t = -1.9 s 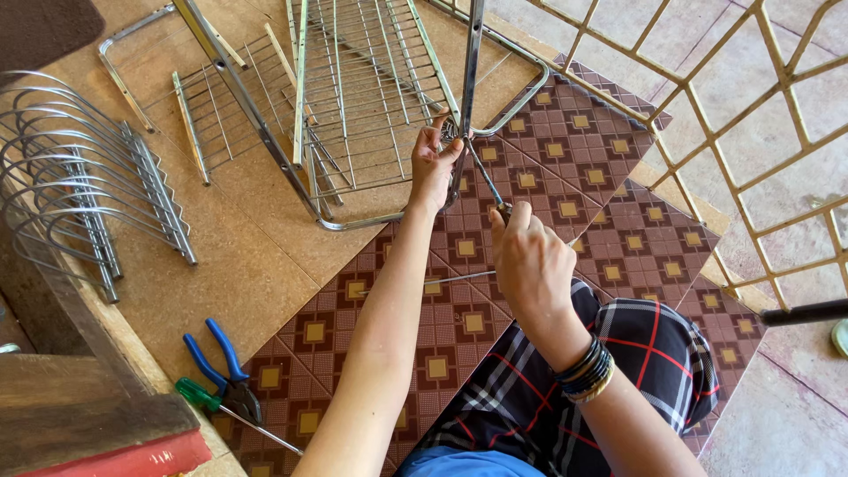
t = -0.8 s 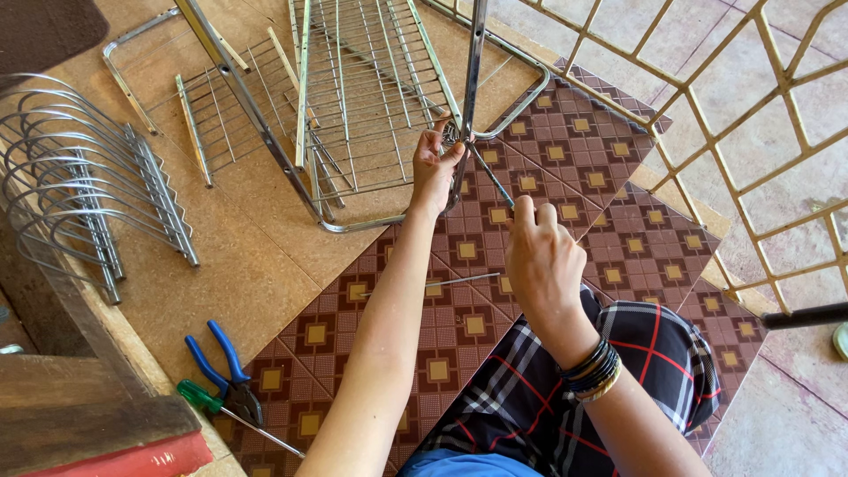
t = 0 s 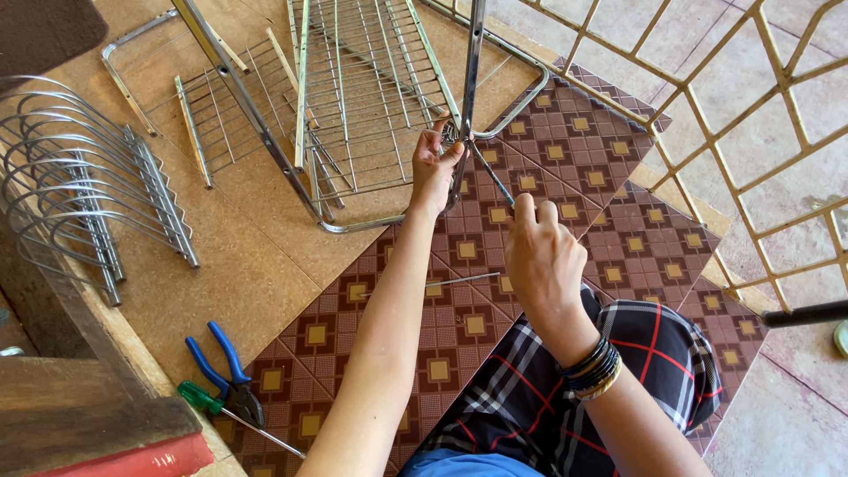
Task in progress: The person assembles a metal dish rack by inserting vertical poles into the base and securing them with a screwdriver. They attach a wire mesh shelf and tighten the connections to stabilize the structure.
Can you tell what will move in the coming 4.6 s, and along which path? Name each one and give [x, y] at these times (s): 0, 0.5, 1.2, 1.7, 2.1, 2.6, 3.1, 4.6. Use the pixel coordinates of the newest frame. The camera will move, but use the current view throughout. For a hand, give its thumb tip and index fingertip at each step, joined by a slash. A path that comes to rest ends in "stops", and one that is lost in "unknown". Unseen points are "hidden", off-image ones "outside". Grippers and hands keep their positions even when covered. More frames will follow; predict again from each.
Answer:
right hand: [517, 218]/[528, 220] [491, 218]/[511, 229] [495, 210]/[519, 226] [499, 202]/[520, 211] [502, 204]/[522, 214] [504, 206]/[522, 207] [506, 201]/[523, 211] [507, 191]/[534, 194]

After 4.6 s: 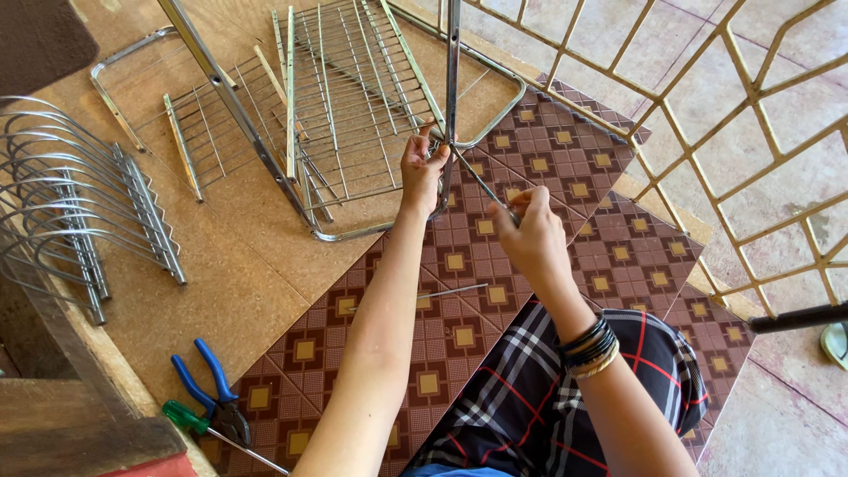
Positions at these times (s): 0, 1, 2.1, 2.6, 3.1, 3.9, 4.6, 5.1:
screwdriver with brown handle: [506, 212] [496, 206] [489, 208] [488, 221] [457, 262] [436, 260] [450, 259] [450, 259]
large U-shaped chrome frame: [371, 231] [372, 232] [371, 232] [372, 232] [377, 228] [389, 231] stops
left hand: [446, 149]/[423, 155] [445, 149]/[424, 156] [444, 149]/[423, 158] [446, 150]/[427, 156] [382, 232]/[381, 229] [387, 246]/[378, 232] [380, 242]/[376, 230] [302, 219]/[291, 208]
right hand: [491, 201]/[517, 203] [487, 207]/[509, 223] [485, 207]/[503, 222] [499, 213]/[481, 230] [452, 270]/[464, 261] [422, 235]/[423, 227] [399, 214]/[400, 204] [388, 221]/[382, 218]

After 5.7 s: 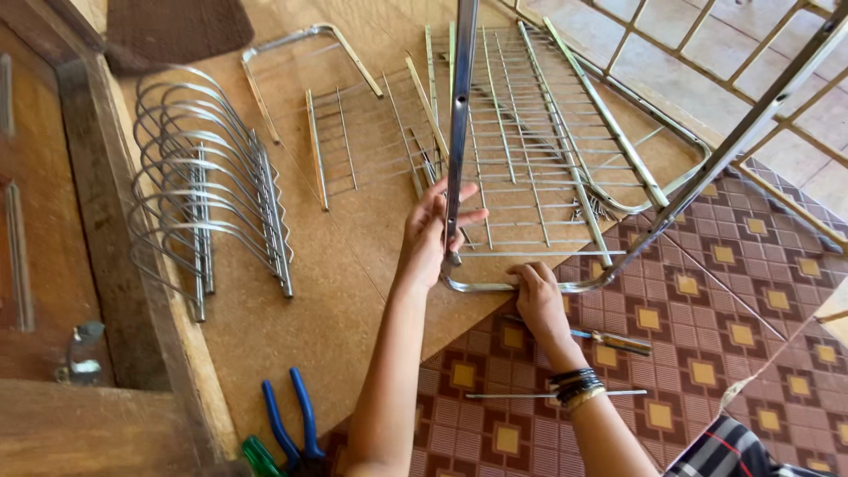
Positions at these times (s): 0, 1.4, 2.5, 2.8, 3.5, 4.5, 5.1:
large U-shaped chrome frame: [525, 286] [547, 296] [520, 278] [507, 269] [531, 282] [539, 282] [541, 284]
large wire mesh shelf: [537, 122] [559, 123] [534, 110] [526, 109] [549, 105] stops
small metal screw: hidden hidden hidden [433, 178] [500, 227] [488, 246] [496, 239]
left hand: [438, 197]/[453, 174] [486, 231]/[483, 181] [479, 232]/[483, 190] [470, 225]/[479, 183] [478, 232]/[481, 186] [488, 225]/[489, 187] [489, 228]/[491, 188]
right hand: [521, 274]/[512, 268] [492, 242]/[500, 213] [463, 175]/[473, 174] [437, 176]/[449, 176] [507, 222]/[495, 208] [504, 258]/[516, 262] [500, 250]/[510, 235]

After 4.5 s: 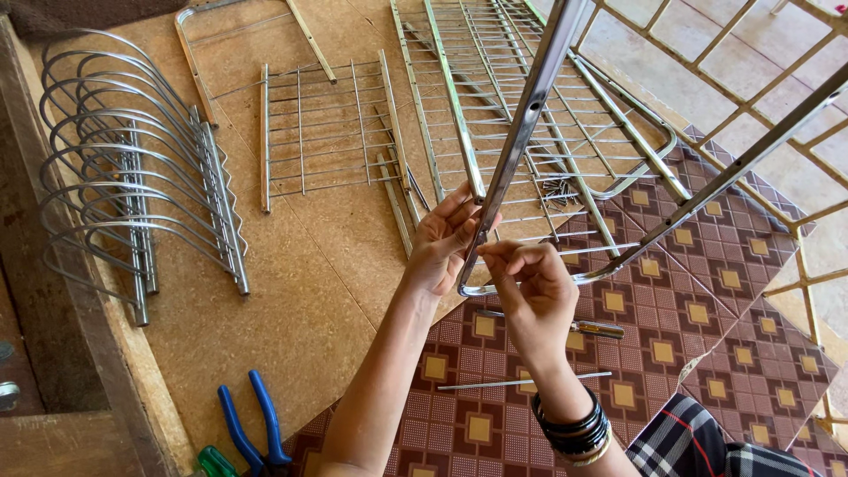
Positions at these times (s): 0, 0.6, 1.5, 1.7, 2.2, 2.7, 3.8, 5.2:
large U-shaped chrome frame: [530, 284] [533, 285] [528, 288] [528, 287] [527, 283] [523, 265] [521, 267] [516, 262]
large wire mesh shelf: [546, 95] [549, 96] [543, 96] [538, 95] [539, 94] [520, 92] [510, 102] [503, 111]
small metal screw: [480, 248] [488, 240] [485, 233] [493, 234] [485, 218] [484, 206] stops
left hand: [477, 223]/[476, 180] [478, 226]/[478, 182] [479, 228]/[478, 184] [482, 230]/[481, 182] [489, 252]/[489, 177] [503, 229]/[454, 163] [507, 231]/[463, 163] [507, 230]/[462, 165]
right hand: [496, 260]/[511, 265] [492, 251]/[503, 235] [491, 243]/[492, 223] [512, 234]/[504, 218] [497, 182]/[492, 179] [500, 184]/[490, 172] [496, 188]/[492, 190] [496, 187]/[493, 188]

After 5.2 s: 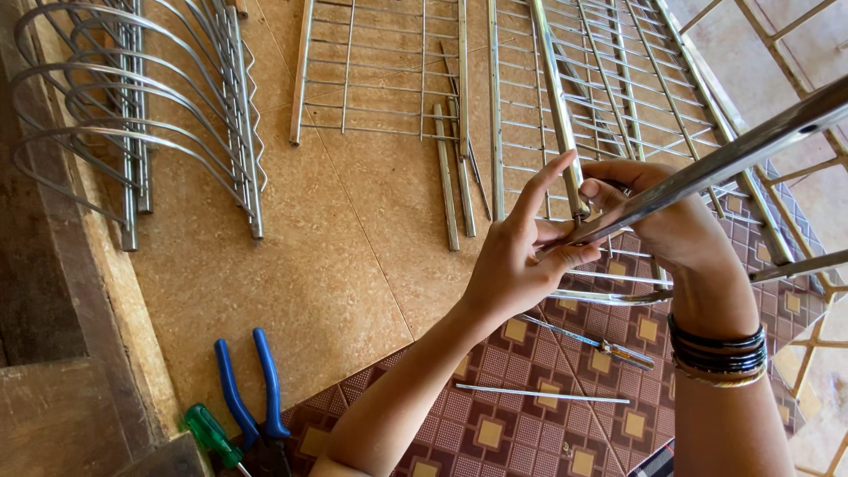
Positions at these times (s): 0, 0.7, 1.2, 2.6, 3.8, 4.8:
screwdriver with brown handle: [591, 342] [591, 342] [591, 342] [591, 342] [614, 455] outside
large U-shaped chrome frame: [604, 298] [604, 306] [604, 302] [605, 328] [636, 386] [645, 373]
large wire mesh shelf: [639, 95] [638, 98] [640, 98] [692, 111] [755, 165] [769, 164]
left hand: [598, 253]/[564, 156] [597, 254]/[564, 154] [604, 257]/[573, 161] [585, 261]/[592, 192] [577, 283]/[598, 226] [593, 271]/[608, 205]
right hand: [587, 189]/[576, 188] [590, 189]/[577, 180] [588, 195]/[575, 182] [631, 276]/[630, 275] outside/[632, 446] outside

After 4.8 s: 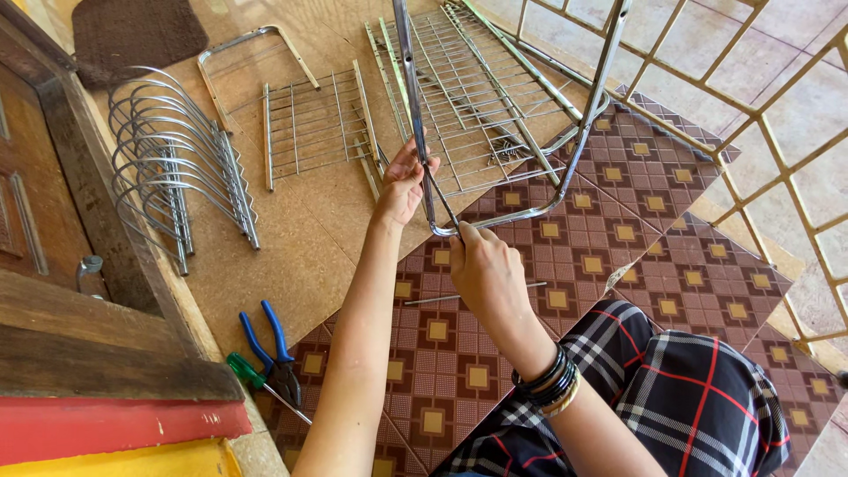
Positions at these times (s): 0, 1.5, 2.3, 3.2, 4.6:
left hand: [425, 167]/[422, 133] [407, 152]/[423, 149] [409, 142]/[430, 156] [413, 148]/[431, 157] [425, 150]/[434, 163]
right hand: [454, 236]/[464, 236] [475, 241]/[479, 236] [444, 242]/[464, 248] [459, 234]/[473, 249] [461, 244]/[472, 231]

